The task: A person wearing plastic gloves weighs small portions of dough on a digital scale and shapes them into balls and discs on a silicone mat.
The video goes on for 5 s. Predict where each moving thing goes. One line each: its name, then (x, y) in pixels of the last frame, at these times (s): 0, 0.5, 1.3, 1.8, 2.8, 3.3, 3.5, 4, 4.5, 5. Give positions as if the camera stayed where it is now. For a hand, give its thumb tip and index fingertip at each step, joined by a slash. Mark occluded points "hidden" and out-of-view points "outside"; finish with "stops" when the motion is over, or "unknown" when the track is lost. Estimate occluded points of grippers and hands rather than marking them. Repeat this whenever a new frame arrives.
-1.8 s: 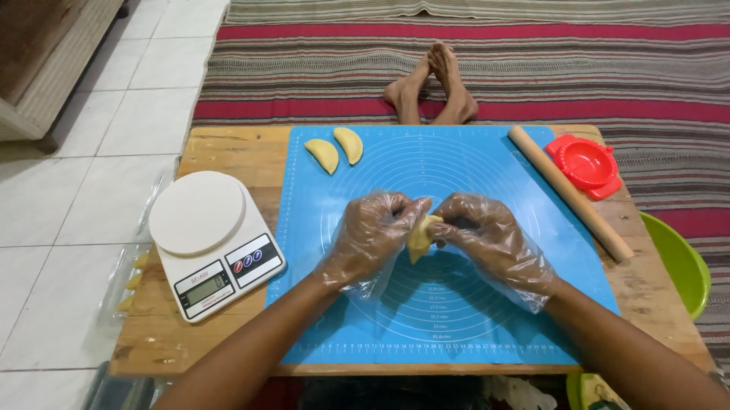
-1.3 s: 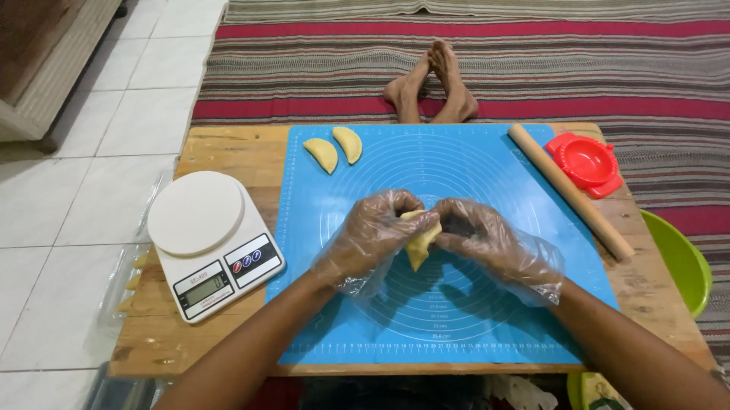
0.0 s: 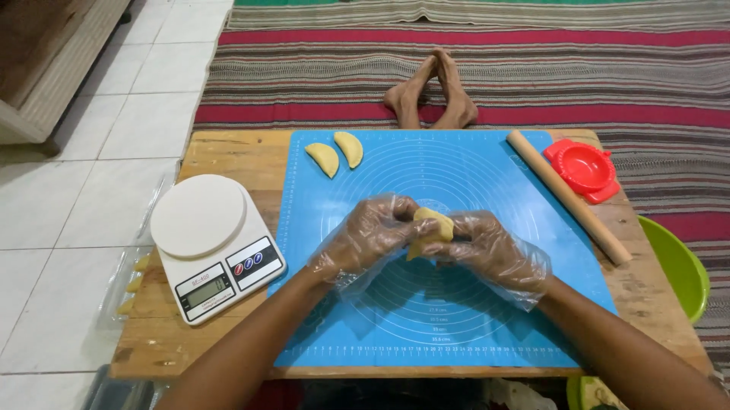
yellow dough piece: (431, 230) (440, 224) (432, 221) (445, 230) (446, 206) (420, 217) (426, 212) (433, 209) (437, 205) (430, 203)
left hand: (429, 218)/(421, 236) (427, 220)/(434, 213) (443, 235)/(432, 236) (441, 228)/(422, 246) (429, 217)/(425, 192) (420, 192)/(418, 193) (425, 200)/(420, 189) (428, 200)/(420, 195) (431, 204)/(422, 199) (428, 212)/(420, 196)
right hand: (424, 251)/(434, 253) (445, 215)/(441, 229) (446, 210)/(443, 220) (440, 233)/(437, 221) (449, 202)/(448, 203) (433, 230)/(434, 219) (437, 222)/(442, 205) (430, 226)/(437, 200) (437, 214)/(455, 185) (446, 195)/(445, 184)

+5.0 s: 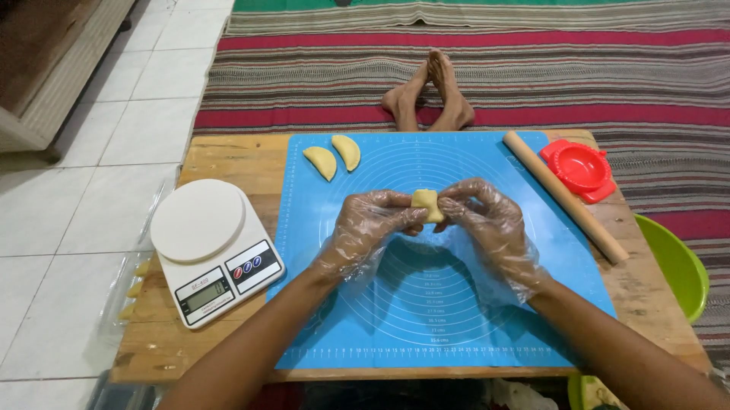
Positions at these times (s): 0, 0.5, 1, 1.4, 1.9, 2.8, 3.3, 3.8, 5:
yellow dough piece: (427, 206) (427, 203) (423, 212) (429, 210) (430, 218) (437, 213) (440, 212) (435, 216) (431, 220)
left hand: (424, 216)/(416, 200) (426, 207)/(415, 184) (431, 204)/(418, 202) (420, 195)/(420, 194) (423, 221)/(425, 206) (426, 214)/(423, 197) (433, 207)/(428, 207) (436, 221)/(429, 201) (431, 219)/(428, 212)
right hand: (442, 198)/(441, 187) (435, 218)/(434, 203) (425, 234)/(434, 206) (435, 227)/(436, 207) (433, 230)/(434, 209) (440, 226)/(437, 195) (447, 209)/(441, 198) (440, 231)/(437, 206) (439, 231)/(442, 207)

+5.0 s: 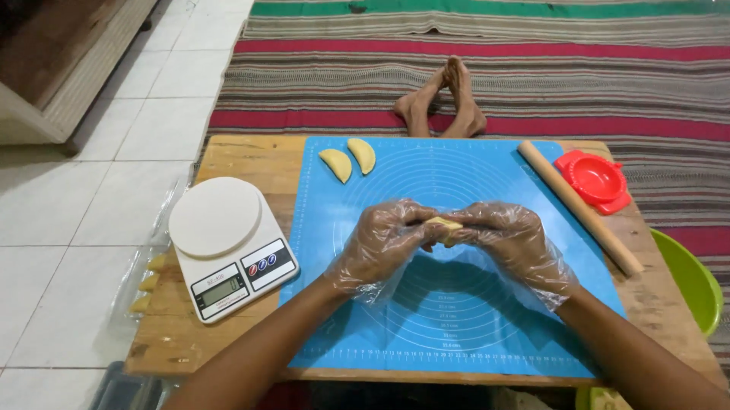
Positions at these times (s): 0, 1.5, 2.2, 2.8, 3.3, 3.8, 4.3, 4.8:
left hand: (444, 226)/(442, 219) (440, 226)/(441, 218) (442, 228)/(442, 213) (437, 216)/(432, 220) (440, 221)/(434, 224) (445, 234)/(437, 199) (441, 221)/(440, 212) (440, 228)/(430, 212)
right hand: (451, 238)/(455, 214) (441, 235)/(444, 229) (446, 237)/(448, 212) (444, 244)/(450, 216) (448, 235)/(443, 226) (457, 220)/(450, 199) (451, 226)/(449, 215) (444, 225)/(445, 212)

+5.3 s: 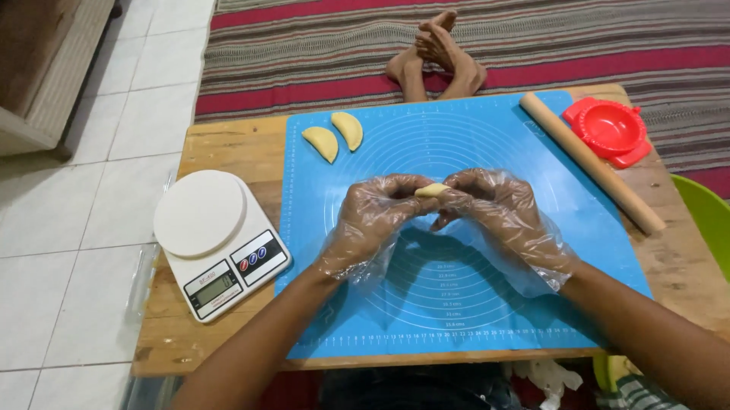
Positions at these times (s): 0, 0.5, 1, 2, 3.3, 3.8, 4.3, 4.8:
left hand: (437, 203)/(427, 183) (432, 193)/(424, 190) (432, 174)/(441, 194) (421, 171)/(419, 193) (414, 185)/(415, 172) (427, 204)/(428, 189) (426, 195)/(425, 187) (426, 188)/(424, 181)
right hand: (437, 194)/(443, 185) (444, 197)/(447, 189) (443, 202)/(442, 210) (433, 199)/(432, 217) (435, 204)/(440, 177) (446, 202)/(445, 187) (439, 206)/(449, 163) (442, 189)/(445, 188)

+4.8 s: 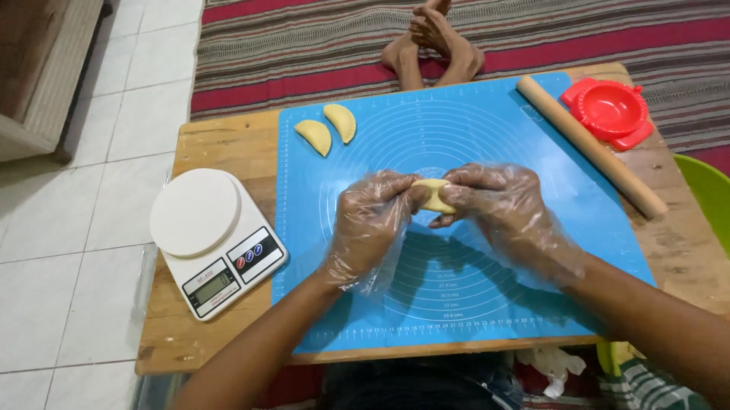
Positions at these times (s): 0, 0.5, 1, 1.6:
yellow dough piece: (435, 195) (423, 178) (437, 194) (438, 202)
right hand: (442, 188)/(445, 188) (443, 186)/(441, 162) (442, 180)/(440, 183) (431, 219)/(437, 185)

